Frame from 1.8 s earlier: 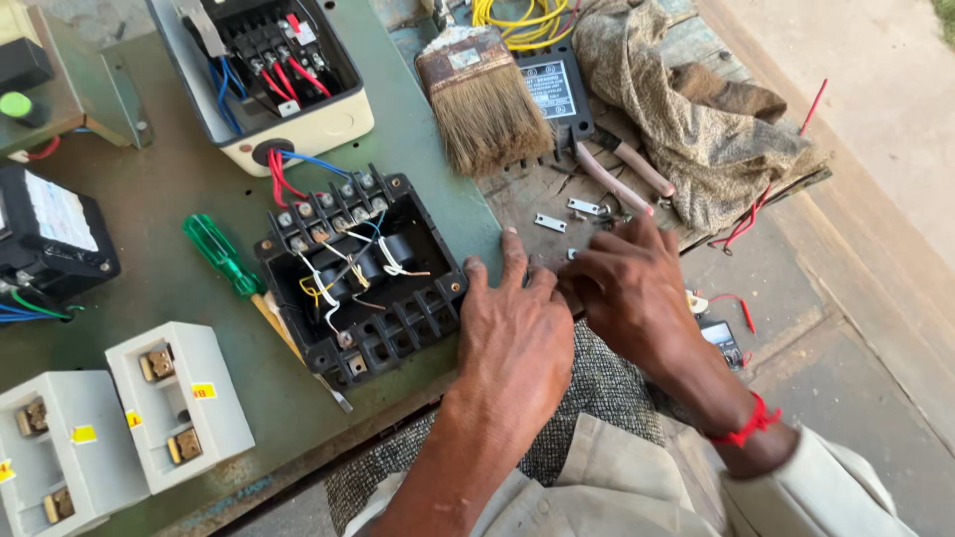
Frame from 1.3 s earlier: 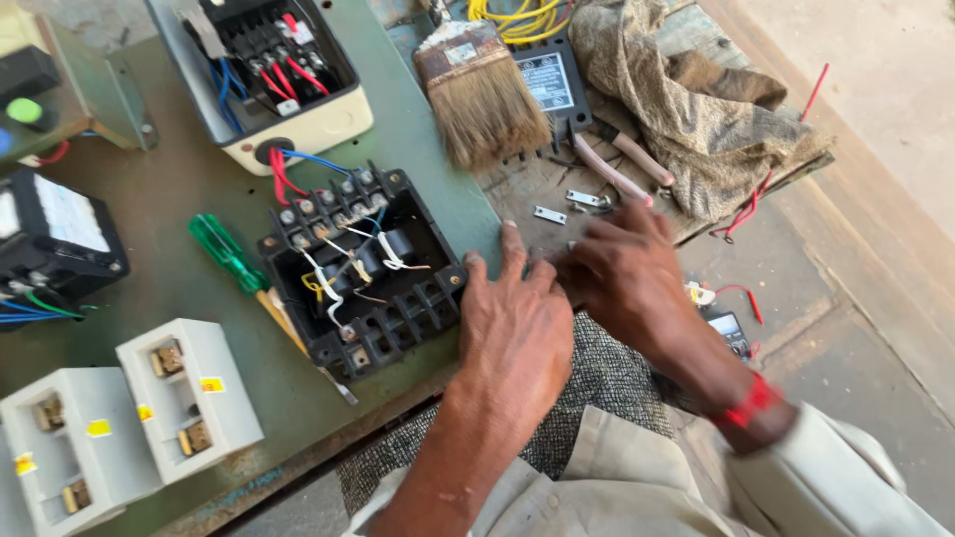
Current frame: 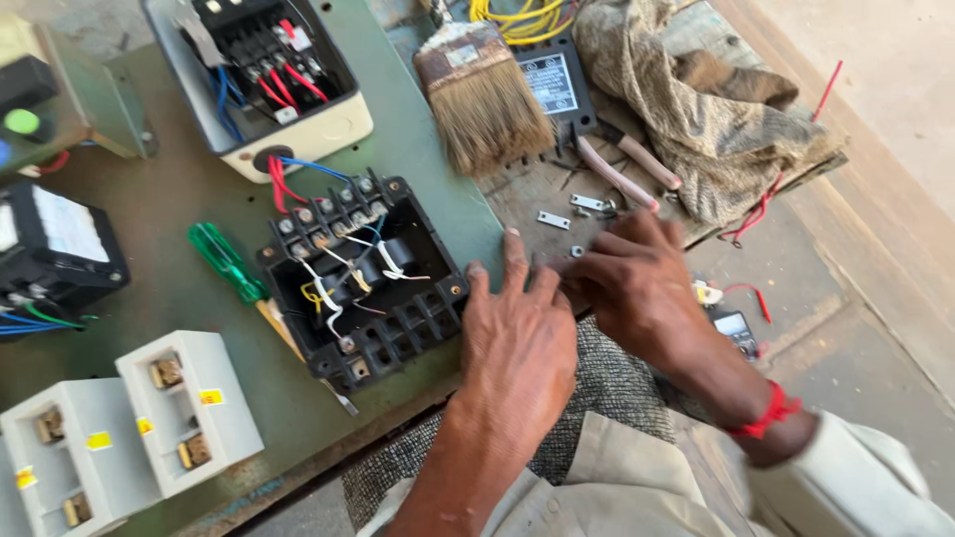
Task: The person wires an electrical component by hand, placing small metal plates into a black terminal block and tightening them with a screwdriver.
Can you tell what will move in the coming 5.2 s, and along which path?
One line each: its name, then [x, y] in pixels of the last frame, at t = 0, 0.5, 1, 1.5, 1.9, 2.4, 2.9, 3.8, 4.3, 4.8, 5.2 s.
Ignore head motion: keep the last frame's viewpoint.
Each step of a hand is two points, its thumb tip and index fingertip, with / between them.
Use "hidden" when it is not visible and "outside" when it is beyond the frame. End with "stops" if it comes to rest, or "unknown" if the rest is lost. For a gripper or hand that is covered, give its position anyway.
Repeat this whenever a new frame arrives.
small metal plate with holes: hidden hidden hidden [562, 285] [576, 292] [467, 403] [395, 407] [385, 400] [401, 385] [389, 374] [387, 373]
left hand: [552, 353]/[548, 314] [555, 338]/[546, 305] [559, 346]/[552, 309] [555, 349]/[549, 292] [556, 334]/[540, 260] [452, 384]/[460, 386] [381, 419]/[394, 391] [388, 419]/[379, 407] [409, 429]/[379, 397] [402, 438]/[375, 389] [400, 439]/[375, 386]
right hand: [576, 290]/[565, 275] [563, 289]/[551, 262] [561, 285]/[557, 263] [594, 307]/[572, 280] [598, 300]/[581, 275] [498, 402]/[484, 383] [436, 402]/[428, 411] [427, 393]/[432, 419] [431, 387]/[437, 417] [425, 375]/[424, 402] [422, 375]/[420, 399]

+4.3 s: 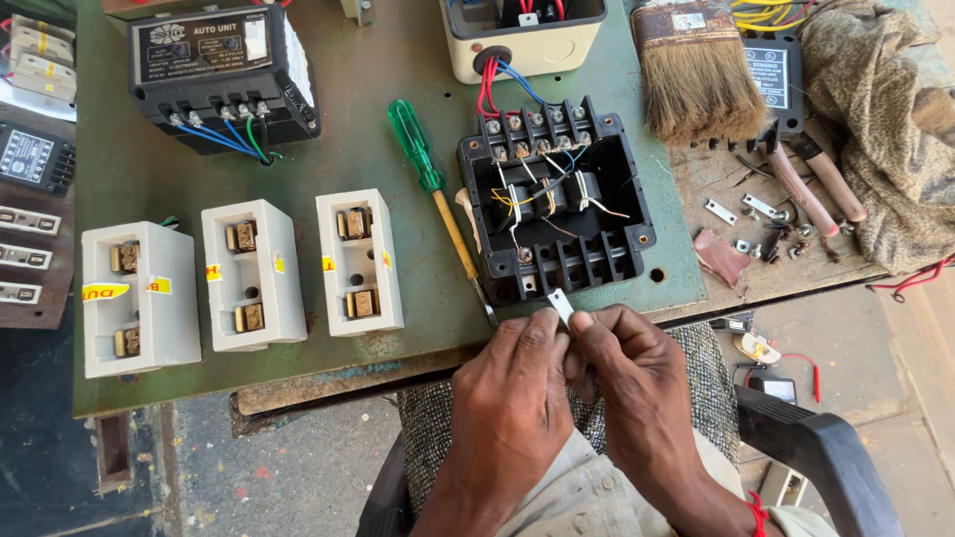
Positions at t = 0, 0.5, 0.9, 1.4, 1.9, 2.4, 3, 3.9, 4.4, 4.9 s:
small metal plate with holes: [561, 306] [558, 290] [556, 289] [554, 282] [553, 275] stops
left hand: [561, 347]/[550, 306] [545, 355]/[546, 298] [542, 355]/[545, 296] [543, 347]/[545, 299] [558, 315]/[545, 254] [554, 308]/[539, 238] [551, 304]/[541, 243] [729, 340]/[738, 294] [747, 332]/[766, 271] [752, 312]/[747, 256]
right hand: [584, 318]/[576, 349] [578, 306]/[565, 332] [575, 305]/[562, 328] [575, 297]/[557, 317] [573, 298]/[558, 317] [588, 314]/[570, 313] [583, 318]/[566, 320] [851, 275]/[855, 259] [780, 259]/[798, 226] [807, 235]/[811, 214]

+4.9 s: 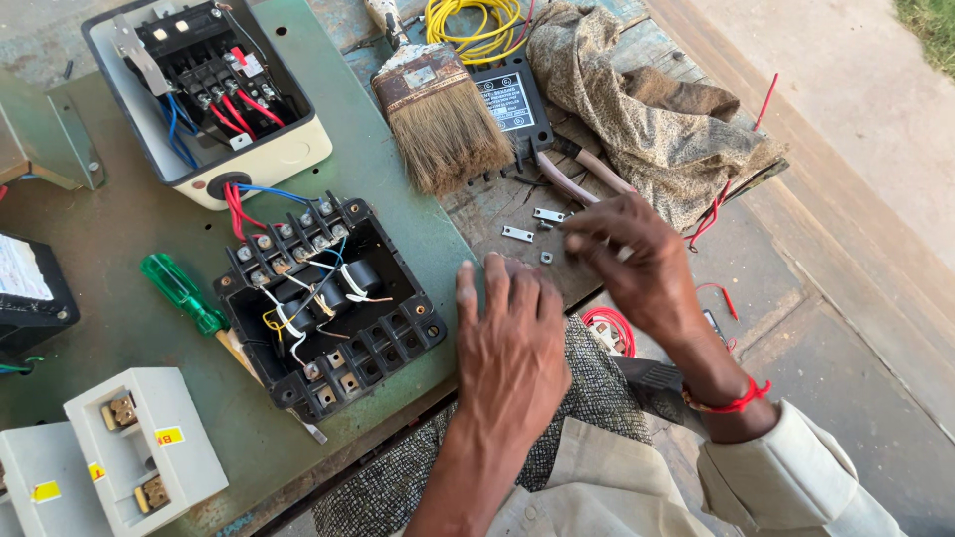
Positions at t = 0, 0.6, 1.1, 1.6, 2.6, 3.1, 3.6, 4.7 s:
crumpled patterned rag: [645, 116] [645, 116] [645, 116] [645, 116] [645, 116] [645, 116] [642, 117] [665, 116]
left hand: [560, 328]/[539, 279] [563, 266]/[554, 258] [555, 287]/[553, 251] [556, 285]/[551, 259] [563, 283]/[559, 263] [565, 290]/[565, 258] [599, 254]/[605, 204] [570, 187]/[581, 173]
right hand: [573, 246]/[569, 227] [630, 255]/[621, 245] [586, 282]/[580, 255] [594, 260]/[605, 230] [592, 262]/[597, 244] [631, 237]/[635, 225] [650, 198]/[655, 188] [648, 217]/[650, 201]

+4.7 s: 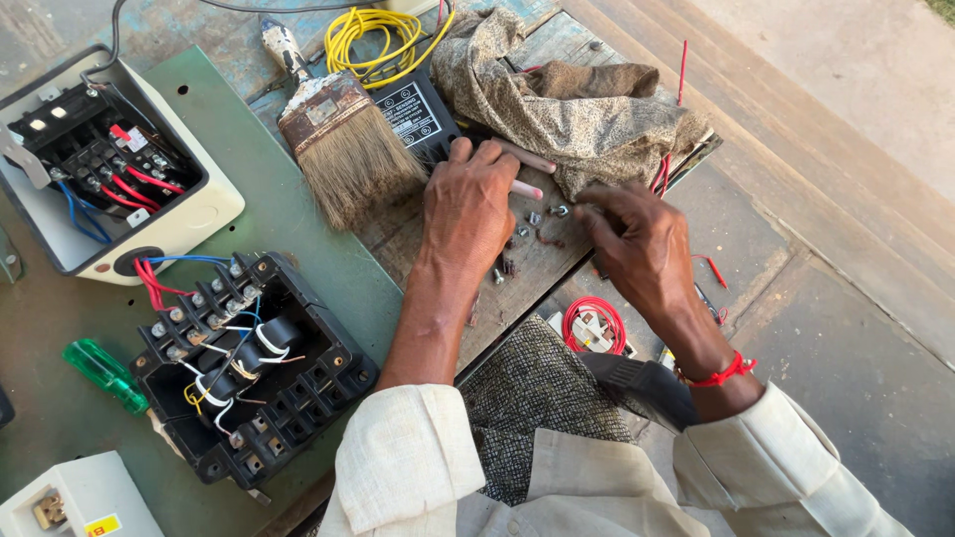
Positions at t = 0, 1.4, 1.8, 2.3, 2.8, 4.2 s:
small screw with washer: hidden [534, 306] [550, 325] [526, 332] [524, 330] [532, 334]
left hand: [504, 190]/[512, 175] [523, 309]/[523, 297] [539, 337]/[537, 339] [527, 337]/[522, 331] [525, 335]/[525, 317] [530, 343]/[508, 295]
right hand: [584, 212]/[584, 195] [556, 300]/[545, 302] [557, 307]/[551, 316] [575, 305]/[556, 312] [561, 313]/[542, 315] [549, 332]/[540, 320]

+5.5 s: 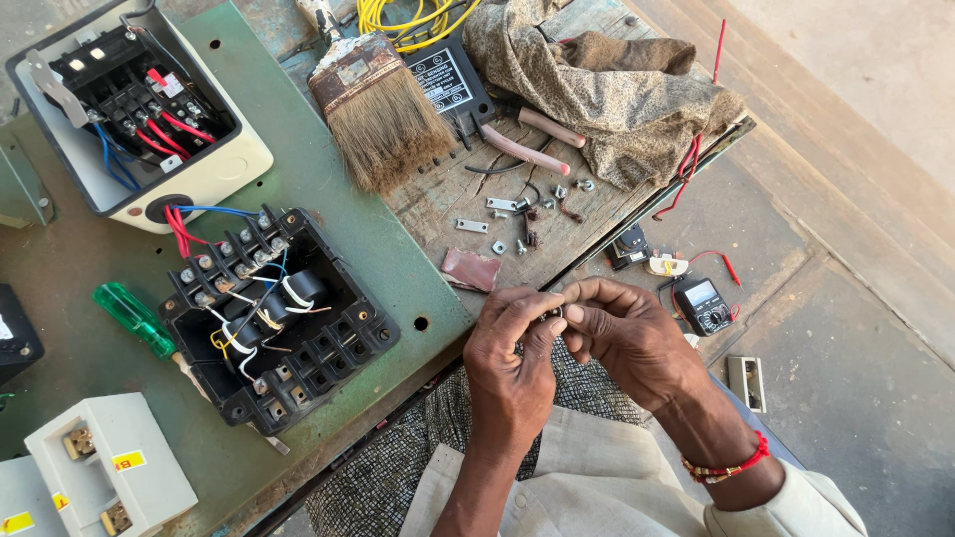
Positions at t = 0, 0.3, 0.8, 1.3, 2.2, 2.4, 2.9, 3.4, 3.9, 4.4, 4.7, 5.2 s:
small screw with washer: [557, 312] [556, 310] [552, 306] [549, 302] [538, 318] [541, 318] [544, 317] [534, 316] stops
left hand: [556, 318]/[559, 296] [556, 312]/[558, 293] [556, 311]/[561, 290] [545, 318]/[538, 307] [532, 329]/[532, 314] [535, 328]/[530, 307] [542, 326]/[534, 316] [534, 317]/[529, 323] [530, 320]/[532, 316] [527, 320]/[527, 317] [529, 315]/[531, 315] [537, 323]/[545, 315]
right hand: [581, 309]/[566, 302] [583, 301]/[567, 300] [581, 302]/[564, 297] [577, 312]/[564, 304] [555, 322]/[545, 312] [564, 319]/[552, 307] [564, 317]/[548, 307] [549, 329]/[536, 311] [553, 329]/[540, 307] [547, 334]/[537, 310] [550, 331]/[540, 311] [552, 336]/[545, 312]

